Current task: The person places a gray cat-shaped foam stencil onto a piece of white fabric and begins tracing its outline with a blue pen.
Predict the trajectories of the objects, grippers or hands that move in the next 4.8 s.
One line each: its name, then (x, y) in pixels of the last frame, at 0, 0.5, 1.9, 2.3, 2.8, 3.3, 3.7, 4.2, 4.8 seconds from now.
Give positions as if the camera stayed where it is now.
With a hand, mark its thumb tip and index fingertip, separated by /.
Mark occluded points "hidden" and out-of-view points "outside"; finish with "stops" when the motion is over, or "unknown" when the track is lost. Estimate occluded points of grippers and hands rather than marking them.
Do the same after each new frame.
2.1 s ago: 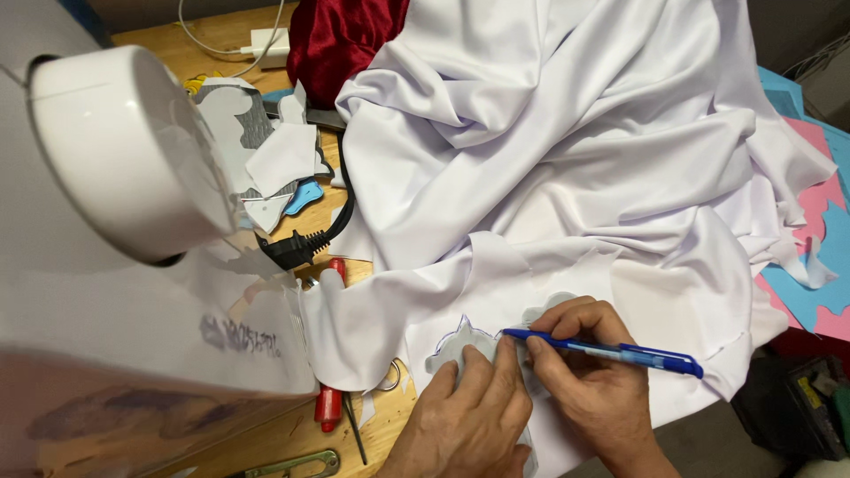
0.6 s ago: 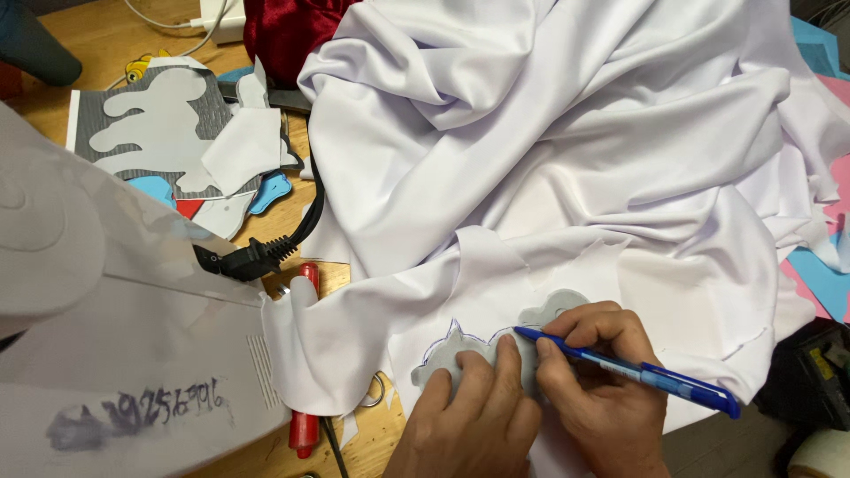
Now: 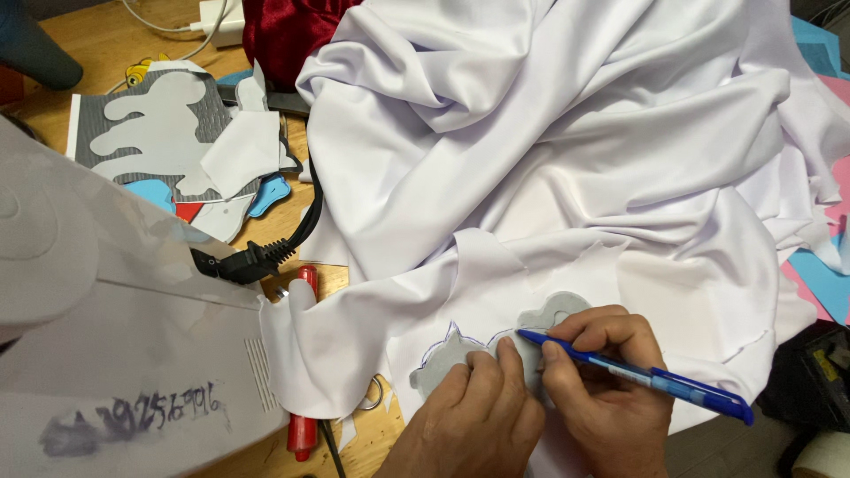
blue ballpoint pen: (635, 376) (672, 358) (747, 379) (749, 385) (713, 337) (770, 388) (763, 422) (746, 418) (748, 403)
gray cat-shaped stencil: (521, 364) (528, 357) (545, 365) stops
left hand: (518, 406)/(515, 391) (520, 395)/(520, 381) (526, 408)/(544, 373) (519, 418)/(544, 376) (519, 418)/(545, 376) (527, 433)/(570, 388) (530, 429)/(565, 383) (546, 431)/(570, 389) (550, 435)/(591, 391)
right hand: (552, 352)/(584, 356) (584, 336)/(624, 347) (650, 370)/(703, 359) (647, 373)/(689, 374) (646, 316)/(638, 279) (660, 377)/(685, 373) (650, 395)/(676, 394) (642, 394)/(664, 391) (642, 387)/(668, 385)

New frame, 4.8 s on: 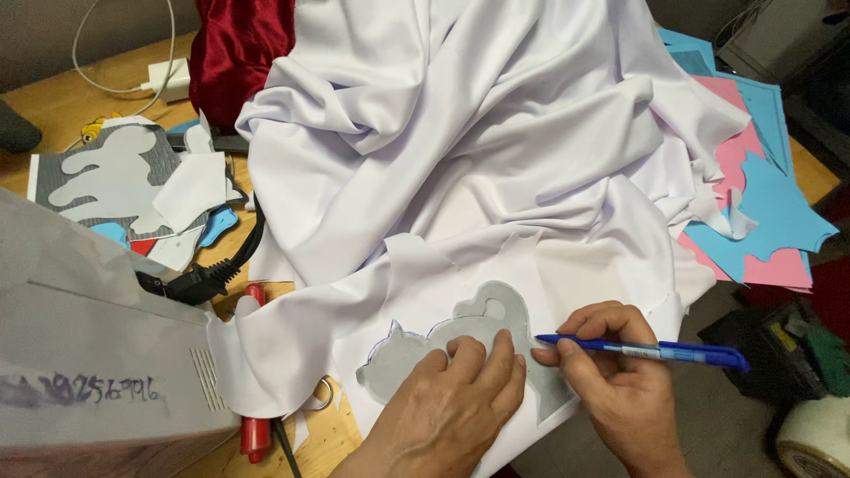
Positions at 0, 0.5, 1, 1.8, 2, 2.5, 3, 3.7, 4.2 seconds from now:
blue ballpoint pen: (643, 351) (636, 351) (637, 350) (641, 350) (631, 351) (641, 354) (612, 304) (588, 276) (636, 336)
left hand: (489, 409)/(519, 363) (491, 407)/(519, 365) (493, 406)/(519, 365) (495, 410)/(528, 361) (494, 407)/(527, 360) (494, 407)/(526, 360) (497, 399)/(526, 360) (500, 388)/(509, 355) (498, 391)/(519, 356)
right hand: (562, 352)/(581, 346) (559, 351)/(576, 348) (559, 350)/(576, 353) (562, 352)/(581, 353) (557, 350)/(573, 353) (562, 355)/(583, 364) (572, 292)/(551, 267) (554, 275)/(528, 252) (566, 341)/(584, 341)

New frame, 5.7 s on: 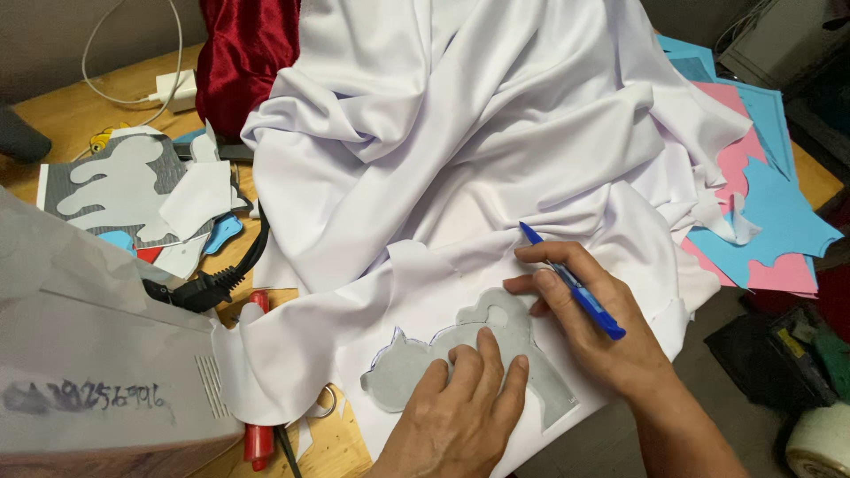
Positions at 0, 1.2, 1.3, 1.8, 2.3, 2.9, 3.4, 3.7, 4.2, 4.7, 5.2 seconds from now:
blue ballpoint pen: (572, 281) (557, 347) (559, 346) (559, 345) (586, 324) (550, 288) (548, 282) (552, 283) (593, 316) (623, 336) (653, 343)
left hand: (504, 399)/(522, 362) (500, 392)/(493, 388) (499, 388)/(496, 382) (497, 388)/(502, 341) (493, 393)/(496, 353) stops
right hand: (541, 280)/(523, 266) (526, 352)/(515, 342) (528, 352)/(516, 340) (532, 349)/(519, 338) (557, 331)/(524, 307) (503, 318)/(514, 306) (503, 315)/(510, 303) (507, 313)/(517, 304) (543, 339)/(547, 331) (568, 350)/(576, 346) (584, 342)/(586, 331)

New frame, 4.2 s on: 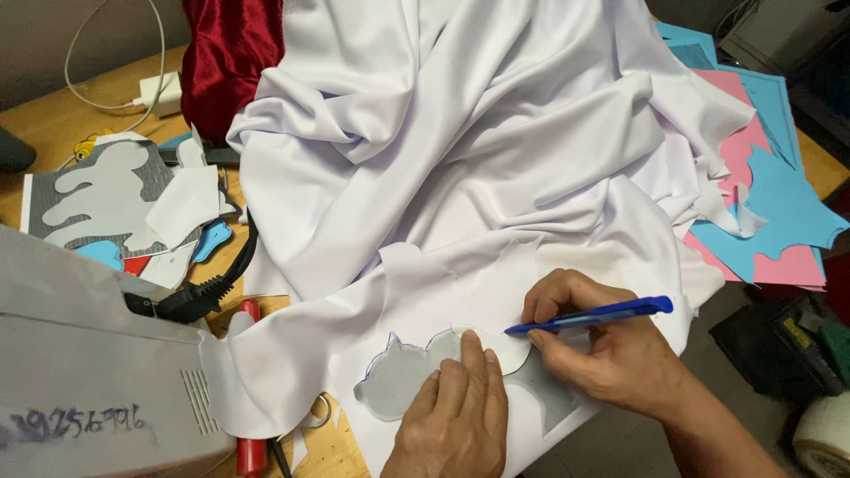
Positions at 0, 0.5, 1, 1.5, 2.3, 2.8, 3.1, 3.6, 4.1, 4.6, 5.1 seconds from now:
blue ballpoint pen: (590, 317) (621, 338) (652, 344) (573, 364) (534, 400) (613, 363) (617, 442) (672, 376) (639, 351) (636, 349) (630, 346)
left hand: (488, 396)/(491, 360) (487, 399)/(490, 360) (491, 396)/(491, 361) (482, 394)/(485, 396) (491, 401)/(493, 371) (495, 410)/(492, 378) (498, 418)/(516, 376) (544, 442)/(519, 378) (537, 458)/(537, 394) (546, 470)/(538, 394) (545, 469)/(537, 396)
right hand: (538, 342)/(542, 334) (565, 352)/(572, 349) (580, 345)/(582, 333) (534, 354)/(530, 343) (518, 436)/(510, 423) (563, 354)/(582, 338) (583, 439)/(585, 434) (606, 370)/(591, 372) (566, 365)/(585, 357) (563, 362)/(583, 357) (560, 359)/(577, 356)

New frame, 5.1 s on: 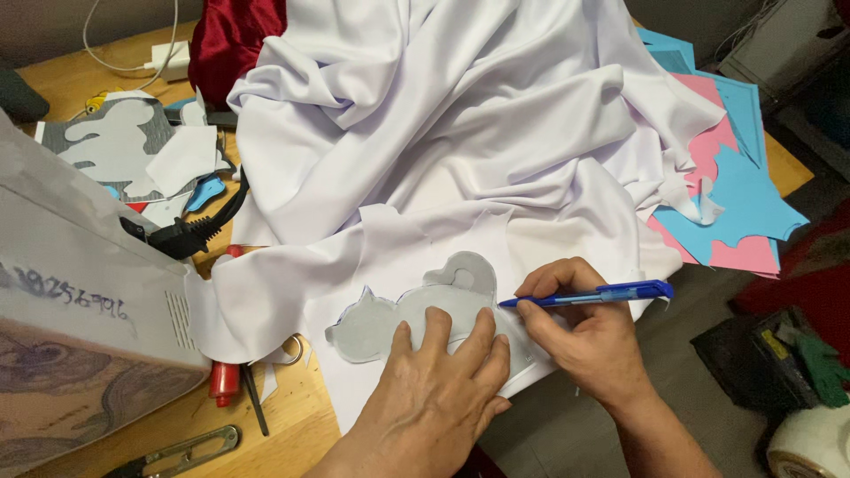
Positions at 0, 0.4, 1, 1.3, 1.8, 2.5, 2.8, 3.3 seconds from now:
blue ballpoint pen: (586, 296) (582, 287) (583, 295) (601, 309) (597, 317) (598, 329) (624, 348) (570, 331)
left hand: (503, 411)/(501, 343) (504, 414)/(502, 342) (503, 414)/(505, 343) (504, 415)/(505, 346) (504, 419)/(513, 350) (506, 421)/(512, 350) (503, 419)/(513, 350) (509, 432)/(513, 351)
right hand: (523, 309)/(538, 304) (521, 303)/(535, 299) (523, 310)/(536, 307) (537, 326)/(553, 325) (533, 322)/(547, 323) (533, 330)/(548, 336) (553, 353)/(570, 358) (537, 324)/(506, 299)

